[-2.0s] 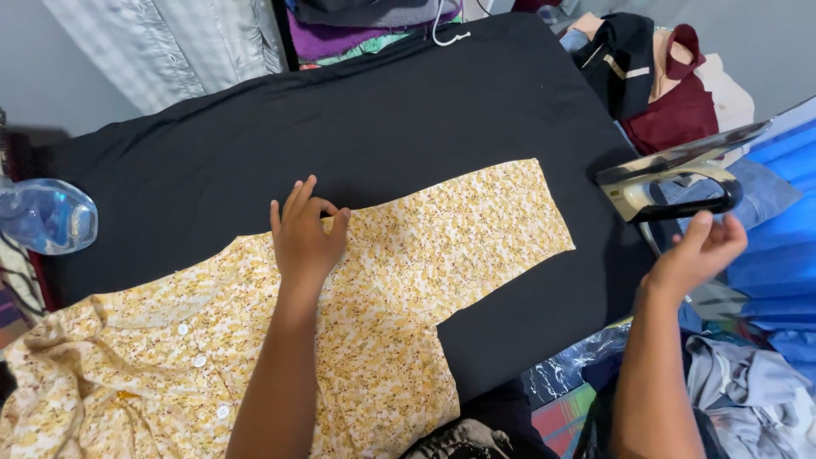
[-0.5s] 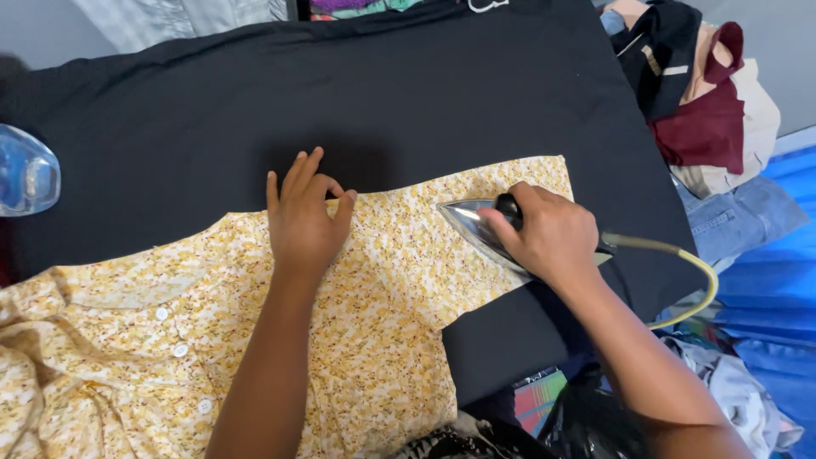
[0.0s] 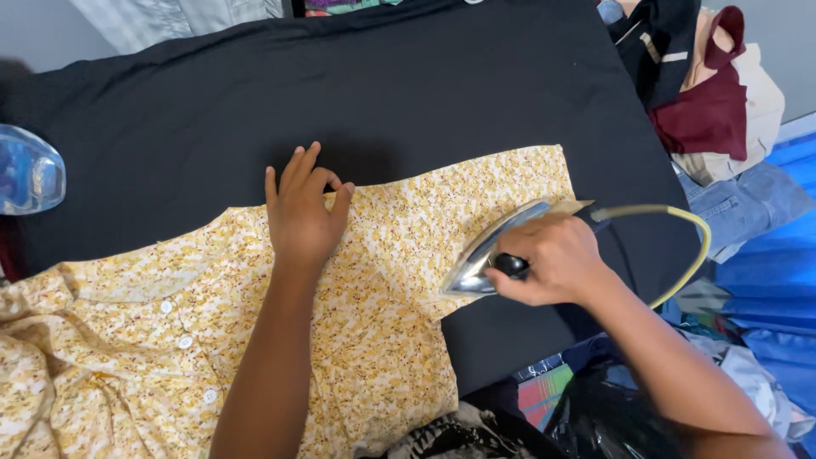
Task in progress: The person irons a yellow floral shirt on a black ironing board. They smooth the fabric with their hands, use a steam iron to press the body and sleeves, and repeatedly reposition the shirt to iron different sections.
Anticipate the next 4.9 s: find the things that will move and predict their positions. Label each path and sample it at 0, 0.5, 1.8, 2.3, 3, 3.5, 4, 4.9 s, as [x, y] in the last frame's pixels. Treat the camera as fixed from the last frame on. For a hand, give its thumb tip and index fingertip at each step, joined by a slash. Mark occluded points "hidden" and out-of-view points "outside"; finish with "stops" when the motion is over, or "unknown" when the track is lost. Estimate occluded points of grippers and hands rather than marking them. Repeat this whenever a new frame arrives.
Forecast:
steam iron with black handle: [513, 250] [507, 256] [510, 207] [518, 199] [554, 176] [569, 175] [550, 185] [472, 215]
left hand: [349, 185]/[337, 193] [348, 185]/[336, 193] [345, 185]/[334, 189] [427, 229]/[409, 180] [428, 227]/[410, 181] [425, 222]/[409, 177] [420, 218]/[402, 173] [361, 187]/[329, 153]
right hand: [481, 273]/[512, 265] [475, 280]/[508, 274] [471, 170]/[501, 170] [481, 167]/[515, 163] [523, 142]/[559, 141] [544, 155]/[568, 147] [520, 175]/[540, 166] [436, 227]/[457, 209]

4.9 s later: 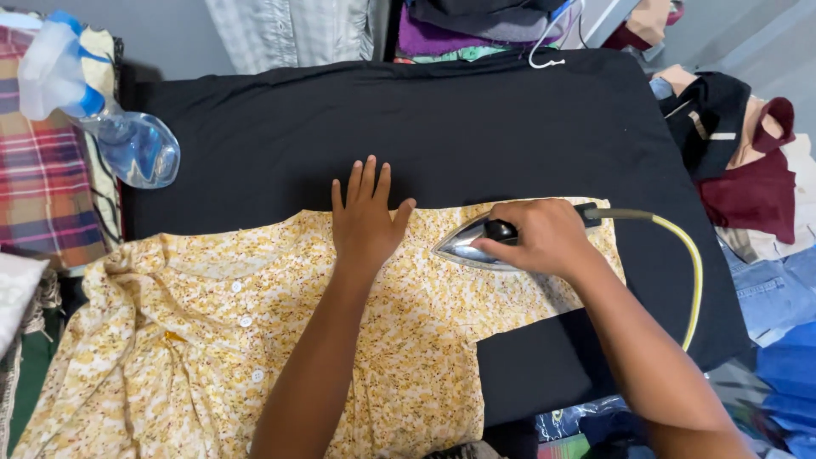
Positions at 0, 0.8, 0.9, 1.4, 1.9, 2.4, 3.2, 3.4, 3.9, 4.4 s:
steam iron with black handle: [510, 238] [494, 224] [515, 223] [566, 227] [597, 224] [616, 257] [616, 270] [620, 272] [629, 260] [600, 280]
left hand: [412, 201]/[388, 168] [402, 195]/[380, 164] [402, 194]/[380, 164] [461, 243]/[450, 197] [474, 262]/[458, 215] [486, 288]/[468, 228] [494, 336]/[478, 246] stops
right hand: [477, 242]/[498, 230] [462, 215]/[485, 201] [484, 209]/[509, 199] [540, 196]/[569, 196] [582, 180]/[609, 185] [593, 229]/[613, 232] [579, 268]/[613, 274] [588, 267]/[620, 269] [609, 239]/[646, 251] [571, 253]/[602, 256]

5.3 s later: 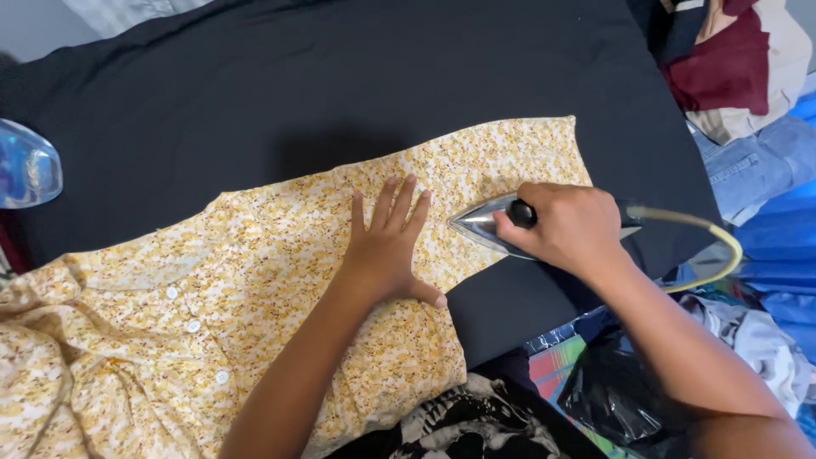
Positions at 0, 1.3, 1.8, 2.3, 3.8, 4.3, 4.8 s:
steam iron with black handle: [533, 224] [484, 241] [515, 217] [557, 155] [710, 179] [699, 164] [690, 152]
left hand: [450, 304]/[425, 195] [396, 215]/[379, 163] [396, 210]/[377, 159] [395, 211]/[376, 160] [341, 171]/[297, 123] [316, 185]/[280, 146] [295, 192]/[261, 151]
right hand: [499, 222]/[532, 218] [463, 254]/[494, 249] [476, 195]/[507, 187] [535, 113]/[578, 112] [717, 85]/[718, 123] unknown

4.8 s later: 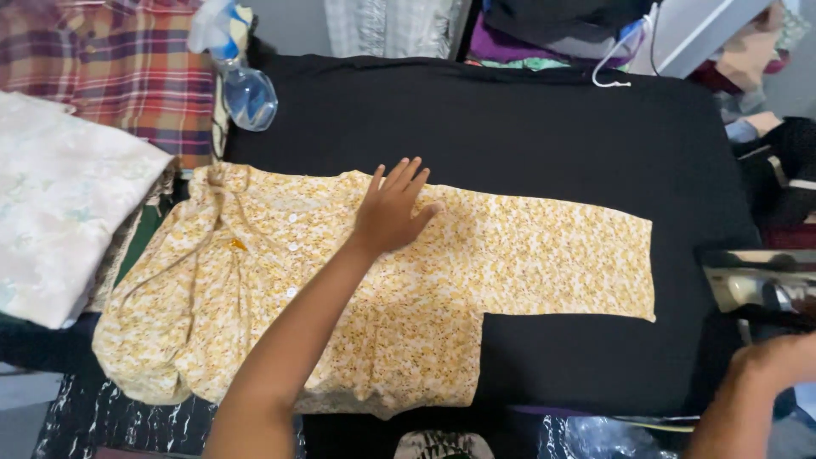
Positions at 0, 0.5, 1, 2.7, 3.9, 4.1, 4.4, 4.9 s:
yellow floral shirt: [344, 280] [344, 280] [370, 280] [328, 96] [373, 255] [384, 258] [394, 250] [412, 243]
left hand: [437, 206]/[427, 170] [393, 197]/[376, 160] [382, 205]/[368, 186] outside [447, 376]/[447, 341] [489, 362]/[494, 314] [496, 363]/[502, 309] [497, 365]/[505, 309]
right hand: outside/[814, 298] [778, 364]/[788, 364] [621, 263]/[631, 227] outside [666, 216]/[658, 203] [621, 197]/[619, 185] [635, 180]/[635, 185] [639, 171]/[643, 154]

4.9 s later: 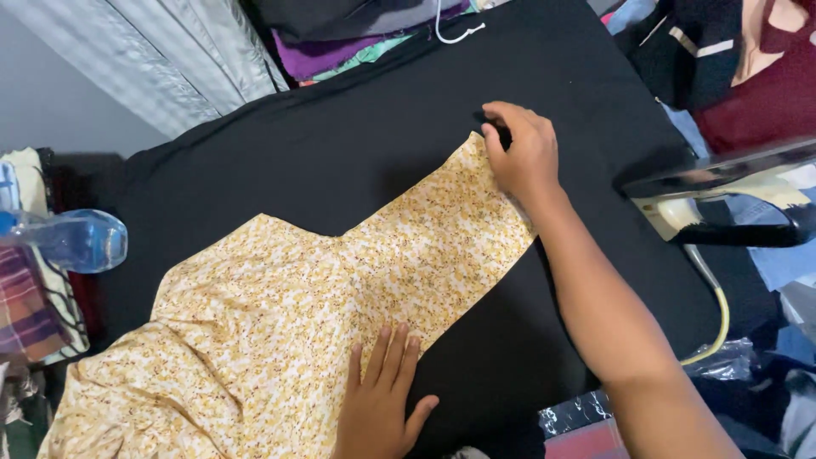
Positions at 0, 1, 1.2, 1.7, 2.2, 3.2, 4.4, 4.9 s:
steam iron with black handle: [720, 201] [720, 201] [720, 201] [696, 190] [552, 197] [484, 190] [462, 203] [452, 208]
yellow floral shirt: [281, 329] [270, 343] stops
left hand: [436, 397]/[417, 338] [444, 392]/[420, 339] [445, 400]/[422, 344] [443, 401]/[421, 346] [440, 399]/[420, 348] [417, 256]/[388, 213] [408, 248]/[376, 204] [399, 242]/[374, 203]
right hand: [487, 129]/[482, 111] [492, 215]/[499, 170] [530, 215]/[540, 179] [773, 209]/[752, 200] [566, 153]/[591, 149] [487, 148]/[524, 143] [475, 175]/[508, 165] [462, 179]/[488, 163]

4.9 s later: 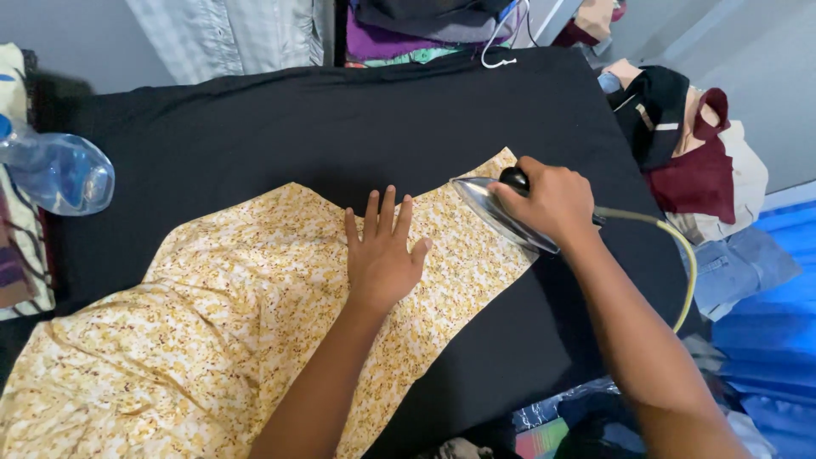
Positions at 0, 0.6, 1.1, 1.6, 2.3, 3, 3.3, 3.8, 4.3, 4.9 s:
steam iron with black handle: [520, 210] [507, 234] [506, 221] [512, 264] [506, 274] [489, 296] [487, 302] [479, 275] [465, 305] [500, 239]
left hand: [429, 239]/[407, 199] [420, 236]/[405, 199] [412, 233]/[402, 199] [406, 231]/[398, 197] [403, 228]/[393, 196] [405, 231]/[393, 196] [404, 230]/[393, 195] [400, 223]/[394, 191] [396, 215]/[389, 186] [394, 215]/[382, 189]
right hand: [495, 191]/[517, 182] [475, 224]/[498, 212] [477, 204]/[500, 194] [486, 262]/[506, 247] [479, 275]/[508, 266] [463, 313]/[493, 298] [464, 333]/[496, 315] [452, 288]/[484, 273] [446, 337]/[473, 318] [476, 215]/[505, 206]

